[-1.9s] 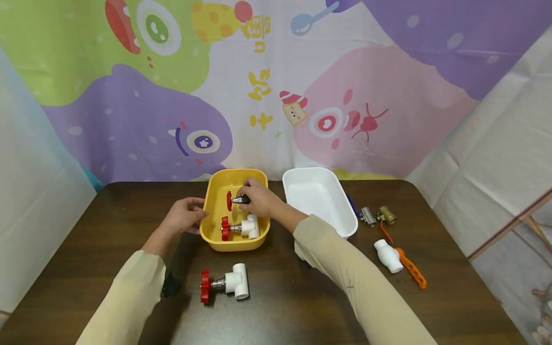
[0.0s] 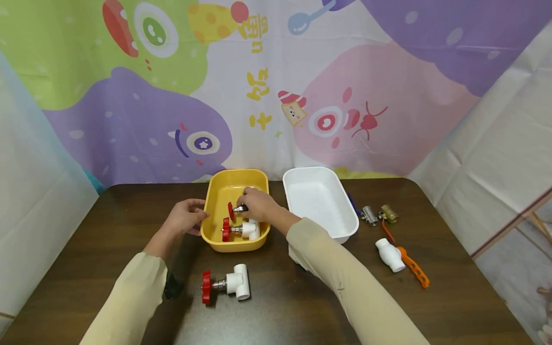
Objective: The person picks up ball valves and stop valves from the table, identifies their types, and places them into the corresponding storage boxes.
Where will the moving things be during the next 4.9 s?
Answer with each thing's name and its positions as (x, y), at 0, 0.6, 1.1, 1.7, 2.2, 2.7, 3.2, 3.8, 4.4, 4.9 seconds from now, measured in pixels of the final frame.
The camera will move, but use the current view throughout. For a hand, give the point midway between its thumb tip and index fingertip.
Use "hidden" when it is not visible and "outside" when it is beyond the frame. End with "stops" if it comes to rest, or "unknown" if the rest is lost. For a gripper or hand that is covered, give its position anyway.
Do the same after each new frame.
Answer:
left hand: (209, 207) (209, 207) (209, 207) (209, 207) (209, 207) (209, 208) (204, 212) (218, 226) (232, 256) (236, 273)
right hand: (239, 210) (240, 212) (241, 210) (247, 203) (257, 200) (264, 200) stops

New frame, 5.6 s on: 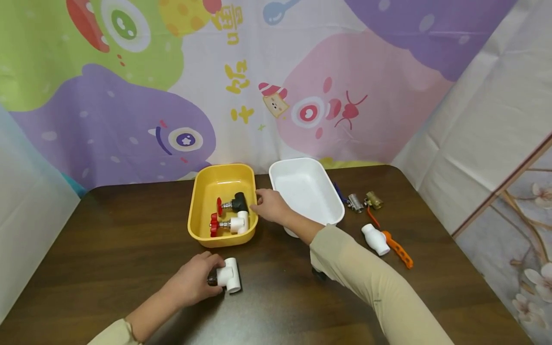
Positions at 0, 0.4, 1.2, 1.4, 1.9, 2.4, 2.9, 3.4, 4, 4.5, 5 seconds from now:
white stop valve with red handwheel: (219, 277) (219, 277) (215, 265) (214, 256) (212, 224) (213, 208) (211, 194) (210, 185) (213, 184) stops
left hand: (222, 274) (223, 274) (220, 261) (219, 253) (218, 226) (219, 209) (217, 195) (215, 187) (217, 185) stops

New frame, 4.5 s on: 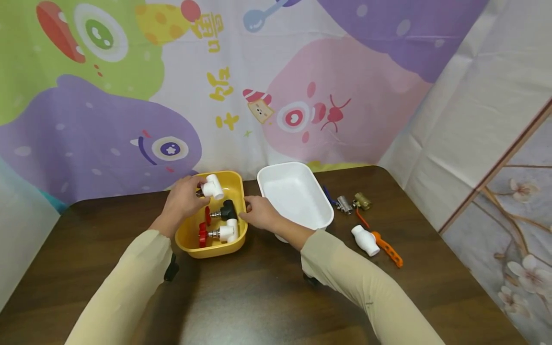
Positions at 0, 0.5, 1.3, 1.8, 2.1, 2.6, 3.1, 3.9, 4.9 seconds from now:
white stop valve with red handwheel: (203, 191) (203, 190) (206, 191) (207, 191) (209, 190) (211, 190) (211, 193) stops

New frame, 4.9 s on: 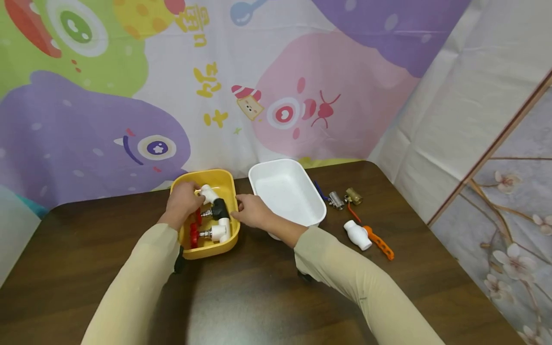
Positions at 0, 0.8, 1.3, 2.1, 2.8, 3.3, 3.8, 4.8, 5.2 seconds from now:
left hand: (203, 193) (202, 185) (201, 187) (214, 187) (223, 188) (235, 188) (248, 192) (255, 197) (257, 199)
right hand: (233, 203) (233, 203) (232, 200) (245, 188) (264, 182) (280, 180) (296, 180) (326, 192) (339, 201)

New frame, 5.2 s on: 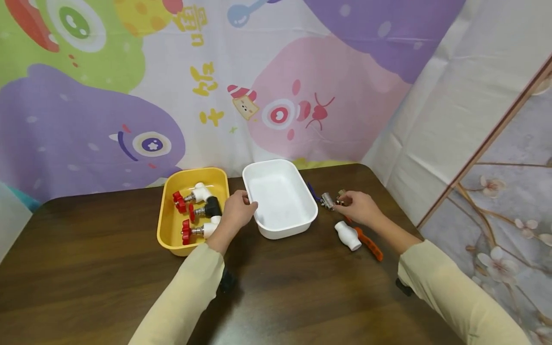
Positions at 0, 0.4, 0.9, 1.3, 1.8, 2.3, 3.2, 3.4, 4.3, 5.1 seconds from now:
white ball valve with orange lever: (355, 238) (355, 238) (355, 238) (355, 236) (354, 235) (351, 229) (335, 204) (331, 202) (317, 196) (306, 188)
right hand: (331, 202) (336, 212) (336, 223) (336, 227) (336, 229) (333, 223) (319, 200) (315, 197) (302, 193) (291, 188)

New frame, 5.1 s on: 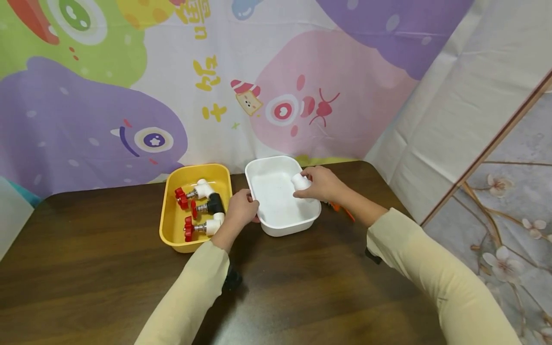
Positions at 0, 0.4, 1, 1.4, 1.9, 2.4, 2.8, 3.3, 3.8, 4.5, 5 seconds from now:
white ball valve with orange lever: (312, 187) (304, 185) (298, 187) (293, 189) (286, 191) (280, 192) (277, 193) (275, 193) (272, 193) stops
right hand: (294, 185) (289, 184) (283, 186) (279, 188) (272, 190) (267, 190) (264, 192) (263, 193) stops

